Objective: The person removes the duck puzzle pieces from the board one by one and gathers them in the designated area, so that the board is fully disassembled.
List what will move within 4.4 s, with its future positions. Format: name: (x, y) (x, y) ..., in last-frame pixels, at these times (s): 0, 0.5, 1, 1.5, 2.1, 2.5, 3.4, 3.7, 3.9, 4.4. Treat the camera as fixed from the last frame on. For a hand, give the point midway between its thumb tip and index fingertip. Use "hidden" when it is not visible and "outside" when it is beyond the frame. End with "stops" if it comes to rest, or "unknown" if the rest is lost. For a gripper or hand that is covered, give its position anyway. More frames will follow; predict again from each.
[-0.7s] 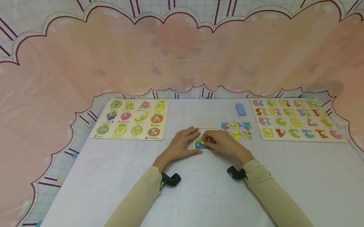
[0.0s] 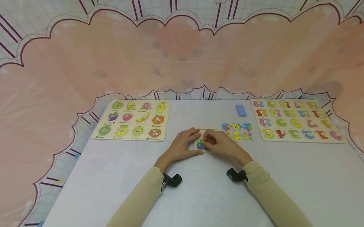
blue and green corner puzzle piece: (201, 145) (211, 143) (220, 144) (226, 146) stops
right hand: (200, 143) (210, 141) (218, 142) (225, 145) (226, 147) (225, 147) (212, 145) (208, 146) stops

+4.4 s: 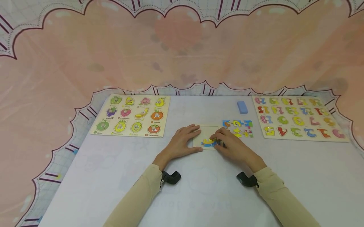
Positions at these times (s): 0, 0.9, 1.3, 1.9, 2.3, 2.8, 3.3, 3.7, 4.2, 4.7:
yellow and blue duck belly puzzle piece: (208, 143) (206, 144) (205, 144) (209, 144) (215, 144) (221, 145) (229, 145) (236, 145) (240, 146) (240, 145)
right hand: (208, 144) (207, 143) (206, 142) (210, 143) (215, 143) (222, 143) (229, 143) (236, 144) (240, 145) (240, 145)

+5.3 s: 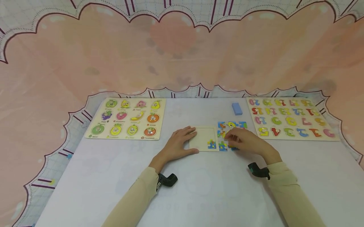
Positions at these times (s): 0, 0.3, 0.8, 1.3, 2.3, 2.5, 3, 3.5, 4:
blue corner puzzle piece with green and yellow top: (212, 144) (212, 144) (212, 145) (211, 145) (211, 145) (211, 145) (217, 143) (223, 139) (234, 138)
right hand: (223, 141) (213, 142) (204, 143) (206, 145) (207, 142) (207, 141) (213, 139) (219, 138) (226, 137)

